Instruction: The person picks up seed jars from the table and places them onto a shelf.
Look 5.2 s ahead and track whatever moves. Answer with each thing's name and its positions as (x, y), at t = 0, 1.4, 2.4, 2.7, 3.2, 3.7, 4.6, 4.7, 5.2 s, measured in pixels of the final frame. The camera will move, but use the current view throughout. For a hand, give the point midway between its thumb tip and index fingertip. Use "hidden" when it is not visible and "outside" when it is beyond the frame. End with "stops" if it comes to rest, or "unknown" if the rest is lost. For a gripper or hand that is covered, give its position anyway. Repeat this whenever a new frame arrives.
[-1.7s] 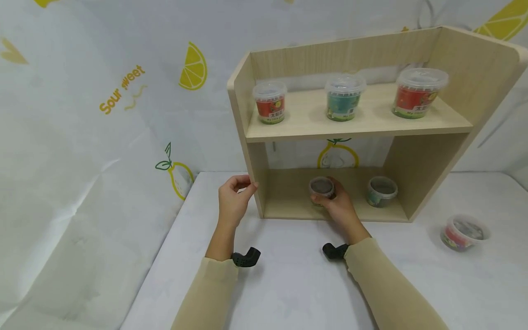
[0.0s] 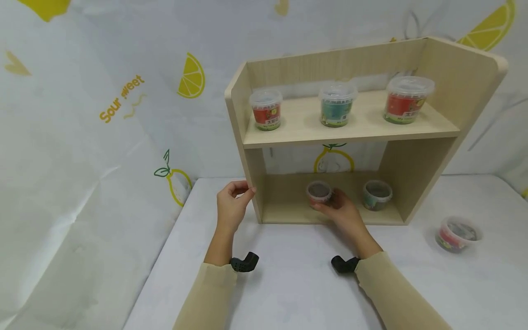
right hand: (331, 197) (456, 181) (477, 217) (473, 227) (468, 228) stops

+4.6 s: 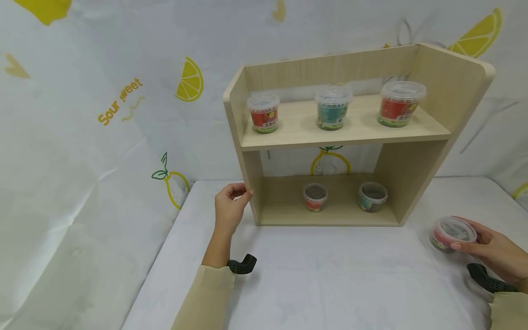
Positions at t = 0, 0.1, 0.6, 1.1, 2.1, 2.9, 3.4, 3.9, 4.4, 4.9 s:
clear seed jar with pink label: (452, 235) (452, 235) (451, 234) (450, 231) (459, 214) (455, 206) (420, 210) (359, 213) (296, 201) (280, 193)
right hand: (461, 230) (461, 229) (461, 227) (456, 222) (465, 206) (461, 200) (428, 206) (365, 210) (302, 199) (283, 190)

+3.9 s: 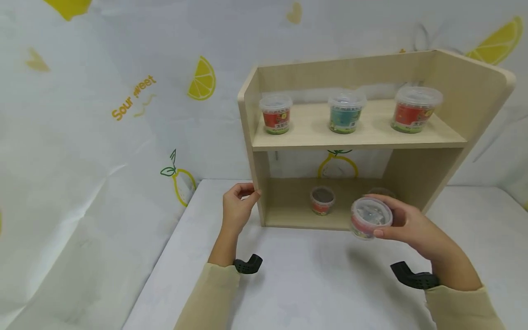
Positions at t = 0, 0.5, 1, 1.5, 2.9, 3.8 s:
clear seed jar with pink label: (370, 217) (305, 203) (288, 194) (282, 195) (280, 200) (281, 200)
right hand: (375, 215) (310, 202) (291, 192) (285, 191) (284, 200) (308, 213)

